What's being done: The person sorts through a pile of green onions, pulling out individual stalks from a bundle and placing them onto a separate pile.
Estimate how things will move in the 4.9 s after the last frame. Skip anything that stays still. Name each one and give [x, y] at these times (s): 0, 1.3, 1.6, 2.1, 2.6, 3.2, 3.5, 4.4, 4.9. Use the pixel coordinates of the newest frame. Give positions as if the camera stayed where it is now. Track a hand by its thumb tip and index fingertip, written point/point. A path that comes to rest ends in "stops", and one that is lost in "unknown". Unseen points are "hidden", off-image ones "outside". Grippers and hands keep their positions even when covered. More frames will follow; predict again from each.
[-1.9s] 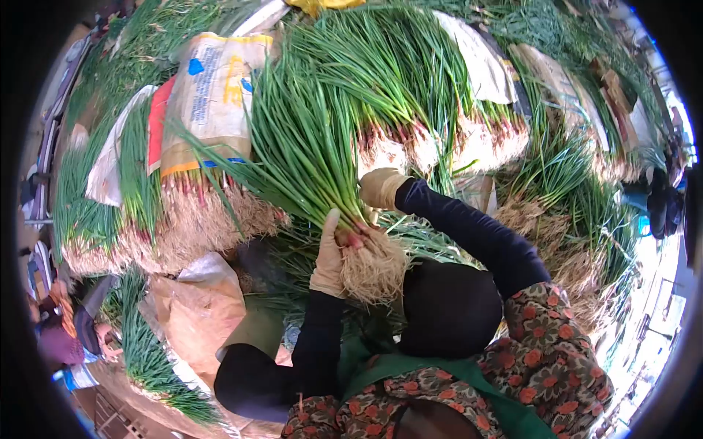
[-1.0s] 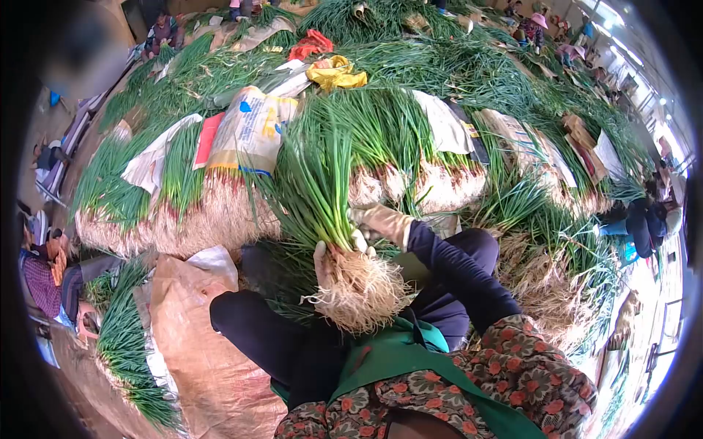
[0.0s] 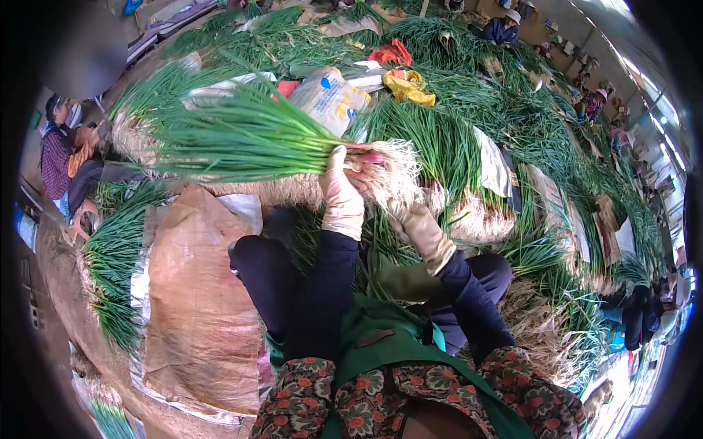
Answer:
large bunch of green onions: [299, 148] [279, 154] [300, 162] [293, 176] [341, 214] [235, 237] [188, 291] [189, 327] [200, 329]
left hand: [338, 148]/[348, 146] [296, 156]/[308, 153] [302, 161]/[316, 155] [249, 219]/[282, 202] [319, 256]/[359, 249] [259, 260]/[273, 260] [209, 298]/[221, 294] [212, 338]/[212, 339] [230, 354]/[222, 354]
right hand: [399, 209]/[390, 217] [458, 257]/[449, 268] [404, 255]/[396, 233] [393, 241]/[386, 237] [376, 223]/[369, 214] [283, 277]/[273, 267] [245, 291]/[226, 278] [367, 204]/[364, 202] [492, 240]/[490, 234]

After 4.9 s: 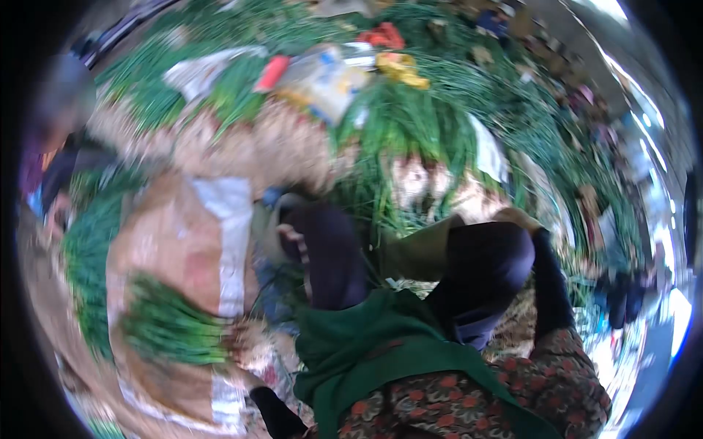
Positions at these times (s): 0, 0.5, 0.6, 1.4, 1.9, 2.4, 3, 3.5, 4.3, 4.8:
large bunch of green onions: [192, 331] [205, 299] stops
few loose green onion stalks: hidden hidden hidden [447, 202] [475, 204] [410, 224] hidden hidden hidden hidden
left hand: [229, 357]/[220, 357] [219, 293]/[207, 277] [223, 255]/[215, 236] [412, 212]/[412, 211] [406, 226]/[406, 226] [406, 266]/[402, 272] [386, 252]/[377, 243] [403, 215]/[402, 214] [411, 202]/[412, 203] [417, 191]/[418, 191]
right hand: [501, 222]/[497, 216] [458, 203]/[453, 202] [454, 182]/[450, 181] [441, 212]/[446, 206] [468, 218]/[468, 215] [417, 253]/[408, 243] [424, 187]/[425, 188] [420, 179]/[422, 172] [488, 211]/[485, 211] [447, 179]/[447, 180]

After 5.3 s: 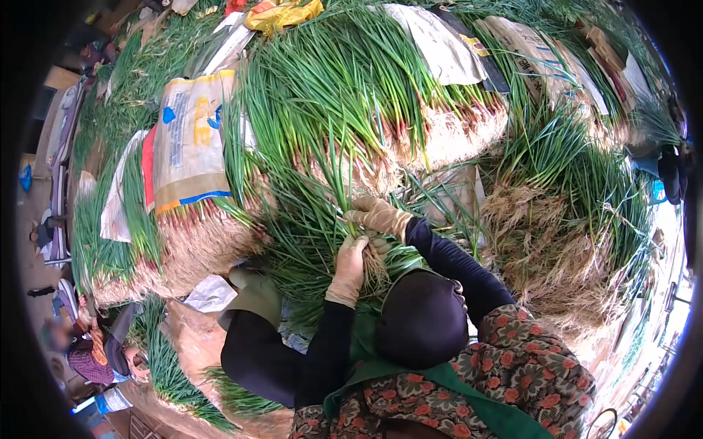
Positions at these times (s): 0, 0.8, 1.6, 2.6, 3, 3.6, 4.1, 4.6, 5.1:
small bunch of green onions: [349, 217] [346, 222] [331, 213] [310, 221] [319, 216] [316, 224] [322, 228] [296, 233] [301, 229]
left hand: [360, 236]/[370, 233] [346, 242]/[359, 252] [341, 227]/[353, 224] [335, 234]/[338, 226] [335, 235]/[342, 234] [338, 239]/[345, 236] [338, 243]/[349, 233] [320, 239]/[325, 232] [319, 233]/[335, 225]
right hand: [351, 213]/[349, 204] [375, 223]/[379, 221] [364, 216]/[360, 215] [349, 171]/[353, 166] [378, 205]/[381, 202] [380, 258]/[382, 258] [357, 204]/[353, 205] [355, 180]/[356, 177] [365, 120]/[365, 119]

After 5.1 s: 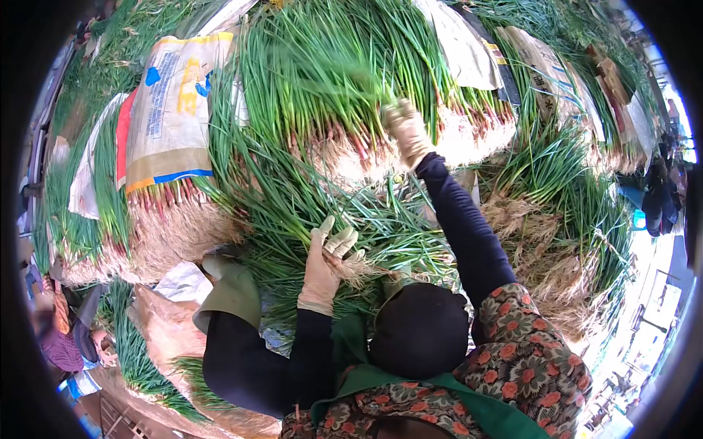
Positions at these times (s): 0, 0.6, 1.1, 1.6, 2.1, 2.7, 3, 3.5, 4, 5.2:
small bunch of green onions: [297, 225] [303, 221] [306, 225] [307, 223] [308, 224] [316, 220] [342, 197] [262, 192] [311, 187] [302, 188]
handful of thin green onions: hidden [386, 119] [429, 133] [438, 151] [395, 133] [578, 212] hidden hidden hidden hidden
left hand: [318, 231]/[335, 222] [327, 235]/[339, 227] [336, 237]/[344, 228] [339, 236]/[346, 227] [338, 236]/[344, 226] [338, 232]/[356, 221] [380, 214]/[392, 203] [294, 198]/[305, 188] [337, 206]/[350, 215] [336, 207]/[335, 204]
right hand: [381, 110]/[380, 108] [375, 147]/[389, 132] [415, 144]/[412, 143] [429, 167]/[421, 156] [376, 145]/[378, 132] [565, 216]/[575, 216] [459, 219]/[448, 202] [377, 185]/[381, 180] [330, 183]/[338, 178] [346, 203]/[347, 196]

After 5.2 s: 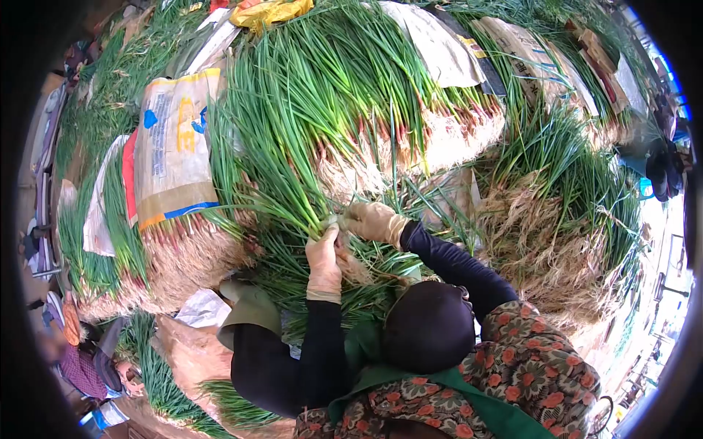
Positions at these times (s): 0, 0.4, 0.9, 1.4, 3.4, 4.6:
small bunch of green onions: [302, 209] [308, 214] [300, 215] [292, 215] [311, 213] [268, 147]
left hand: [336, 223]/[335, 220] [341, 230]/[341, 224] [328, 225]/[332, 216] [319, 228]/[325, 222] [341, 235]/[349, 231] [304, 152]/[304, 157]
right hand: [344, 218]/[344, 211] [346, 208]/[352, 206] [351, 175]/[359, 171] [367, 150]/[371, 146] [345, 223]/[344, 222] [349, 147]/[350, 128]

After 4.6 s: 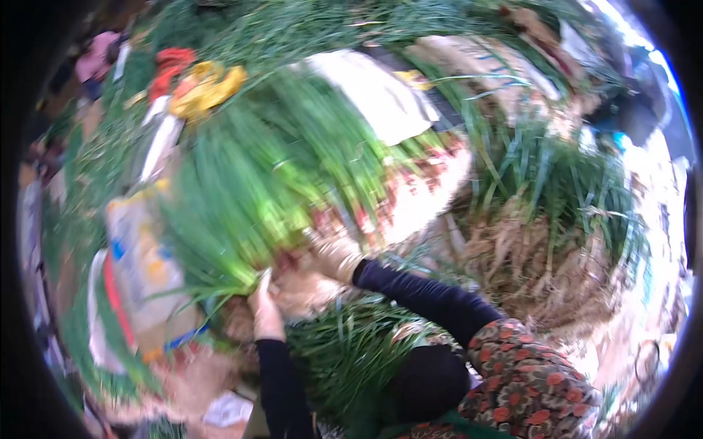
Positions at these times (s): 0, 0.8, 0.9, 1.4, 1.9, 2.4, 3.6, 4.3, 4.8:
small bunch of green onions: [233, 274] [272, 262] [297, 277] [293, 424] hidden outside [273, 329] [277, 324] [288, 331]
left hand: [269, 272]/[272, 274] [328, 265]/[335, 257] [351, 291]/[358, 280] outside/[309, 413] unknown
right hand: [313, 250]/[308, 228] [374, 182]/[365, 153] [402, 220]/[403, 183] [478, 288]/[469, 275] [494, 294]/[481, 282] [428, 232]/[419, 222] [306, 318]/[302, 320] [352, 321]/[341, 313] [319, 303]/[318, 304]

